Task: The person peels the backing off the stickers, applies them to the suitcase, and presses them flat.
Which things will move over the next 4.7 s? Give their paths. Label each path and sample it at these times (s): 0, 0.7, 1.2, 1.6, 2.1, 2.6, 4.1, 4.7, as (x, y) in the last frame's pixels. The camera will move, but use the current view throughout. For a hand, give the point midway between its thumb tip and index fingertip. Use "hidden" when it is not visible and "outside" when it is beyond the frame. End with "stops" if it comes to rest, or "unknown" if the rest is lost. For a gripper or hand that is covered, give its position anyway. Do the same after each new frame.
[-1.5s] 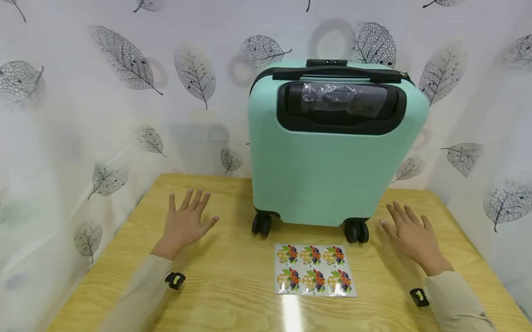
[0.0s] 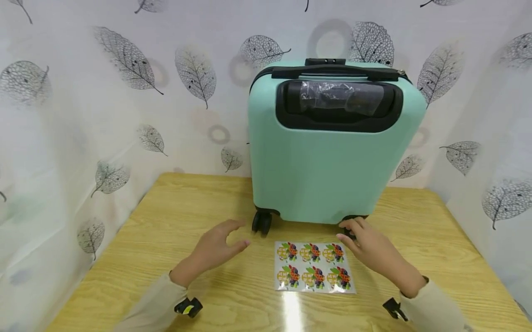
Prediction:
left hand: (248, 233) (264, 246) (271, 248) (275, 251) (278, 247) (282, 248) (285, 250) (284, 252)
right hand: (338, 233) (301, 248) (292, 252) (290, 255) (291, 254) (290, 254) (284, 256) (284, 256)

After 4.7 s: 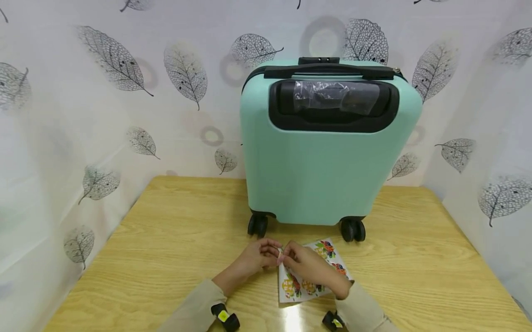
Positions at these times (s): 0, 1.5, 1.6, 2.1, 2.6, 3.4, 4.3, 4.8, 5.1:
glossy sticker sheet: (313, 270) (311, 268) (310, 268) (308, 264) stops
colorful fruit sticker: (284, 256) (292, 254) (293, 252) (297, 248) (301, 244) (307, 239) (304, 232) stops
left hand: (281, 255) (278, 254) (277, 253) (273, 249) (271, 249) (270, 249) (293, 241) (300, 246) (300, 246)
right hand: (281, 260) (298, 253) (299, 252) (306, 247) (311, 244) (316, 240) (315, 234) stops

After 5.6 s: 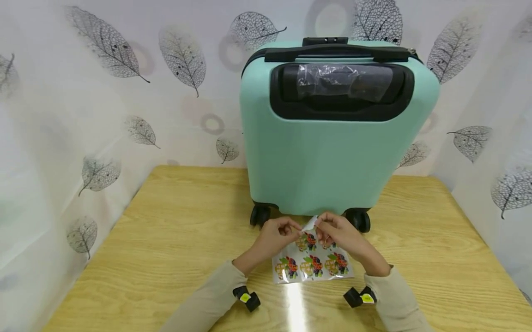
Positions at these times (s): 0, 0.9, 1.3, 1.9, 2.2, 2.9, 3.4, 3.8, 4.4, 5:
colorful fruit sticker: (309, 225) (305, 220) (306, 220) (304, 221) (302, 219) (302, 192) (300, 173) stops
left hand: (302, 233) (293, 221) (293, 222) (294, 222) (292, 221) (290, 197) (287, 179) (288, 175) (288, 175) (282, 178)
right hand: (316, 226) (317, 225) (317, 225) (312, 226) (311, 224) (312, 199) (309, 180) (310, 176) (311, 176) (318, 180)

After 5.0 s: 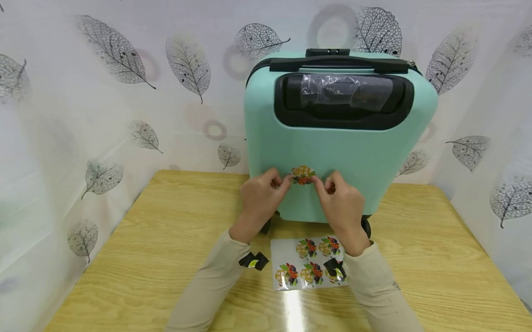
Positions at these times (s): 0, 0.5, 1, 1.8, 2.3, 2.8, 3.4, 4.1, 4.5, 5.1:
left hand: (284, 183) (278, 184) (272, 198) (269, 230) (267, 250) (272, 269) (276, 274) (283, 271) stops
right hand: (320, 186) (333, 187) (341, 201) (324, 237) (317, 251) (300, 273) (293, 283) (290, 280) (285, 279) (285, 277)

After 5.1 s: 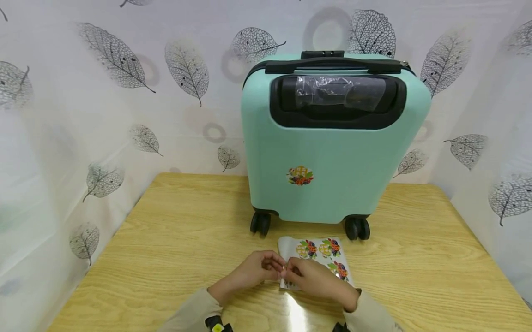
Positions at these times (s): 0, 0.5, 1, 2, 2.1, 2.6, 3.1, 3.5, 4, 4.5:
colorful fruit sticker: (287, 274) (286, 274) (286, 275) (286, 275) (286, 275) (290, 274) (292, 273) (296, 270) (299, 270) (303, 270)
right hand: (284, 277) (282, 277) (283, 278) (284, 278) (284, 278) (289, 276) (294, 275) (300, 271) (306, 272) (311, 272)

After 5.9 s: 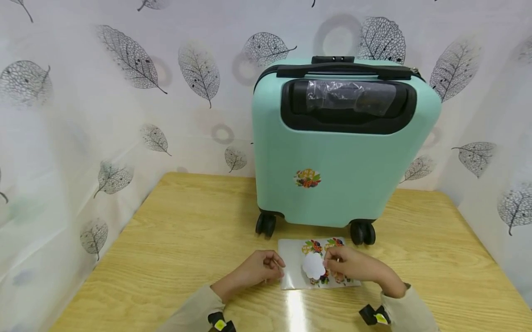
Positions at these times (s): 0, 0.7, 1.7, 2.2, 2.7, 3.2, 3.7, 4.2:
colorful fruit sticker: (313, 266) (318, 254) (317, 249) (315, 248) (317, 247) (316, 247) (314, 245) (314, 244)
left hand: (283, 272) (293, 269) (314, 264) (312, 262) (312, 258) (308, 249) (303, 242) (303, 242)
right hand: (326, 268) (330, 258) (328, 253) (326, 253) (325, 252) (324, 249) stops

